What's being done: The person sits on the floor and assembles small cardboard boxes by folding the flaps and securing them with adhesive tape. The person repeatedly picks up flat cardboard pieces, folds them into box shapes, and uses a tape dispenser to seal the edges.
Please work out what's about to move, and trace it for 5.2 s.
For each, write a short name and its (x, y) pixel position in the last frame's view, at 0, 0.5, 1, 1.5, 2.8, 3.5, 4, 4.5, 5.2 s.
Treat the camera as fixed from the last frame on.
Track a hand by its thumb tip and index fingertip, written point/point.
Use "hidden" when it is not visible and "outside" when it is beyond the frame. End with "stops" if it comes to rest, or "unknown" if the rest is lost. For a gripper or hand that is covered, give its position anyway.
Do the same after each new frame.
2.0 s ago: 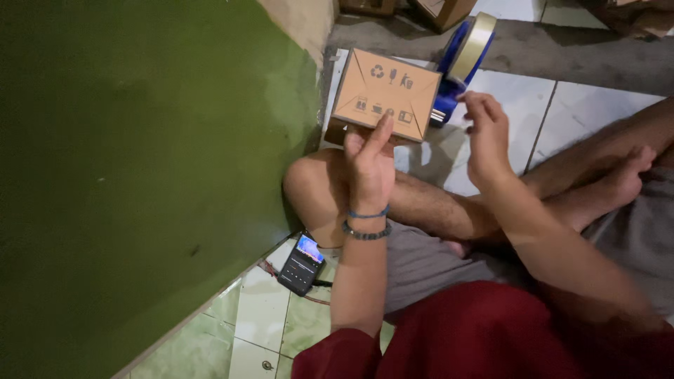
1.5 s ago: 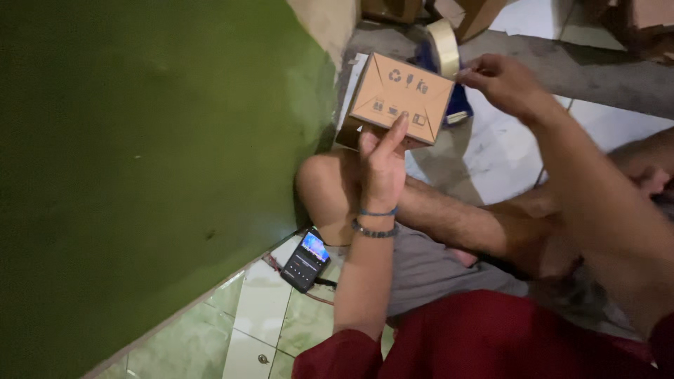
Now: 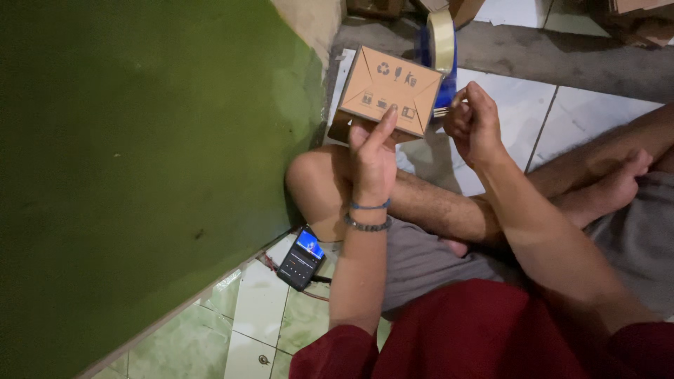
brown cardboard mug box: (390, 92) (392, 91) (390, 92) (379, 97) (356, 108) (350, 130) (350, 130) (350, 130) (344, 113)
blue tape dispenser with tape roll: (439, 61) (439, 69) (439, 69) (439, 69) (439, 69) (437, 102) (438, 107) (443, 112) (440, 84)
strip of clear tape: hidden hidden hidden (449, 97) (449, 98) (448, 111) (449, 132) hidden hidden
left hand: (397, 116)/(383, 97) (399, 116)/(385, 99) (400, 119)/(385, 103) (403, 107)/(384, 98) (388, 123)/(363, 108) (428, 131)/(437, 121) (434, 128)/(438, 116) (425, 138)/(443, 107) (364, 69)/(361, 68)
right hand: (474, 92)/(456, 108) (461, 115)/(450, 121) (465, 113)/(456, 113) (449, 126)/(446, 120) (456, 124)/(448, 116) (456, 125)/(448, 131) (459, 135)/(452, 149) (457, 171)/(439, 163) (425, 166)/(420, 165)

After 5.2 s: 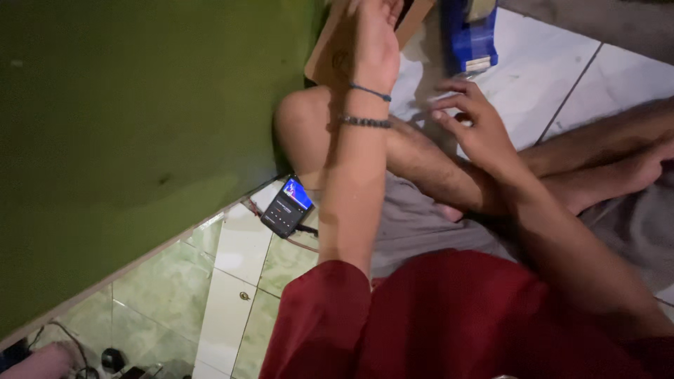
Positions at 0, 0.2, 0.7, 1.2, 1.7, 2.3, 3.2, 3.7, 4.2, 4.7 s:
brown cardboard mug box: (353, 40) (372, 14) (459, 9) (473, 8) (474, 6) (465, 3) outside hidden hidden hidden
left hand: outside (391, 12)/outside (470, 69)/(470, 53) (485, 87)/(489, 68) (484, 88)/(488, 68) (492, 87)/(487, 84) (457, 104)/(454, 92) (427, 22)/outside (433, 22)/outside (457, 26)/(473, 7)
right hand: (437, 119)/(432, 117) (447, 116)/(444, 116) (565, 85)/(586, 34) (553, 45)/(587, 36) (539, 47)/(575, 38) (514, 61)/(515, 60) (504, 92)/outside unknown

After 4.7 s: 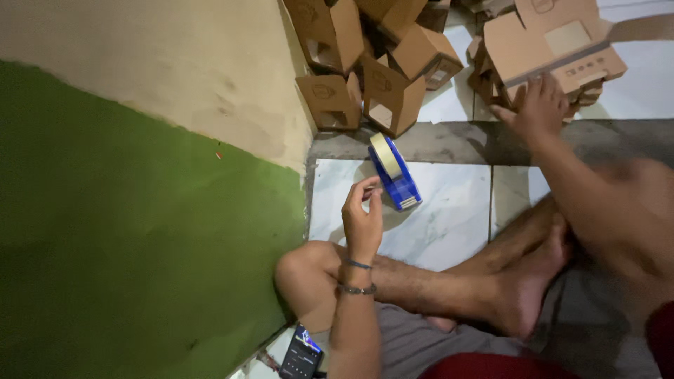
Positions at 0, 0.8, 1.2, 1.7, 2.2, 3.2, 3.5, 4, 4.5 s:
brown cardboard mug box: (553, 47) (484, 56) (419, 153) (473, 124) (401, 153) (447, 202) (443, 192) (445, 214) (461, 225)
left hand: (375, 198)/(381, 185) (394, 199)/(399, 185) (402, 205)/(404, 196) (369, 203)/(369, 173) (393, 211)/(389, 221) (399, 212)/(387, 185) (395, 213)/(367, 185) (416, 238)/(389, 174) (412, 237)/(391, 174)
right hand: (492, 111)/(534, 78) (525, 110)/(515, 107) (443, 219)/(439, 202) (505, 153)/(497, 137) (437, 253)/(432, 260) (507, 209)/(487, 200) (501, 186)/(488, 182) (508, 194)/(489, 150) (548, 171)/(528, 178)

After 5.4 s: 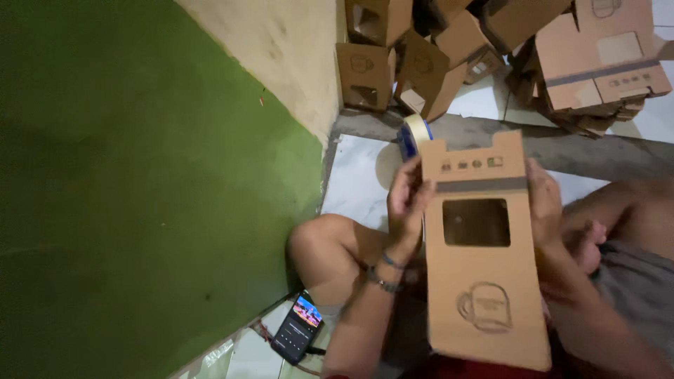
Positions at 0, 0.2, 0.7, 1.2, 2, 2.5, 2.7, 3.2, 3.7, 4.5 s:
brown cardboard mug box: (482, 237) (492, 206) (461, 183) (467, 184) (465, 182) (474, 186) (541, 127) (448, 178) (454, 182) (463, 180)
left hand: (429, 188)/(429, 178) (449, 194)/(451, 166) (455, 207)/(419, 150) (460, 221)/(431, 153) (464, 222)/(432, 158) (457, 208)/(456, 207) (460, 211)/(456, 186) (436, 221)/(441, 191) (468, 235)/(475, 216) (462, 228)/(462, 204)
right hand: (535, 169)/(519, 194) (576, 154)/(553, 165) (489, 195)/(488, 140) (528, 176)/(523, 181) (498, 212)/(484, 198) (524, 203)/(521, 195) (565, 171)/(568, 174) (574, 173)/(540, 181) (512, 209)/(493, 169) (490, 192)/(488, 141)

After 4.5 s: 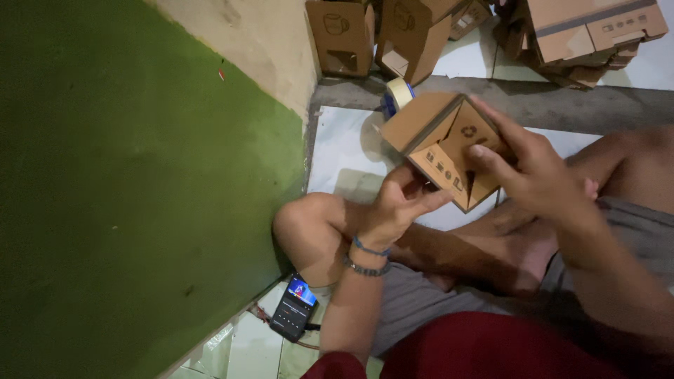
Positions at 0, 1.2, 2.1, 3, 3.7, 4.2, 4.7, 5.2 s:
brown cardboard mug box: (448, 147) (378, 149) (351, 125) (356, 129) (360, 132) (380, 127) (400, 134) (389, 131)
left hand: (449, 198)/(448, 172) (397, 192)/(384, 192) (377, 158)/(352, 126) (364, 156)/(344, 132) (359, 155)/(342, 131) (387, 160)/(378, 135) (414, 170)/(414, 148) (422, 173)/(421, 163)
right hand: (477, 158)/(473, 101) (440, 154)/(421, 128) (419, 145)/(426, 154) (440, 166)/(437, 178) (438, 167)/(434, 175) (444, 196)/(440, 188) (441, 162)/(454, 131) (431, 155)/(454, 133)

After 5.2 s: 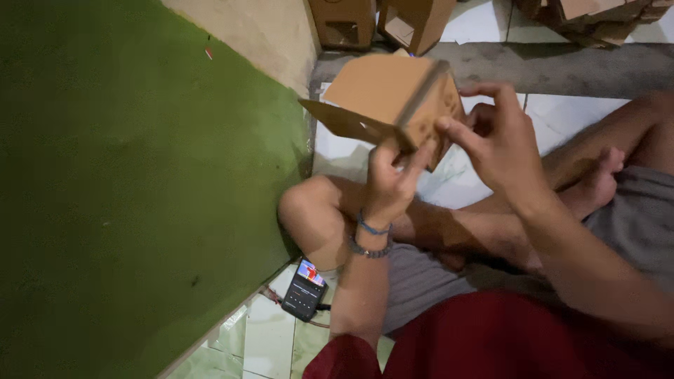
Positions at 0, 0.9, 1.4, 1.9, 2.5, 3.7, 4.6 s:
brown cardboard mug box: (395, 105) (416, 92) hidden hidden hidden hidden hidden
brown cardboard mug box: (600, 7) (600, 7) (600, 7) (600, 7) outside (516, 139) (495, 115)
left hand: (432, 150)/(430, 140) (439, 173)/(433, 172) (413, 134)/(420, 104) (408, 125)/(409, 102) (419, 125)/(421, 107) (399, 168)/(405, 150) (437, 142)/(408, 98)
right hand: (441, 130)/(466, 104) (470, 143)/(487, 51) unknown

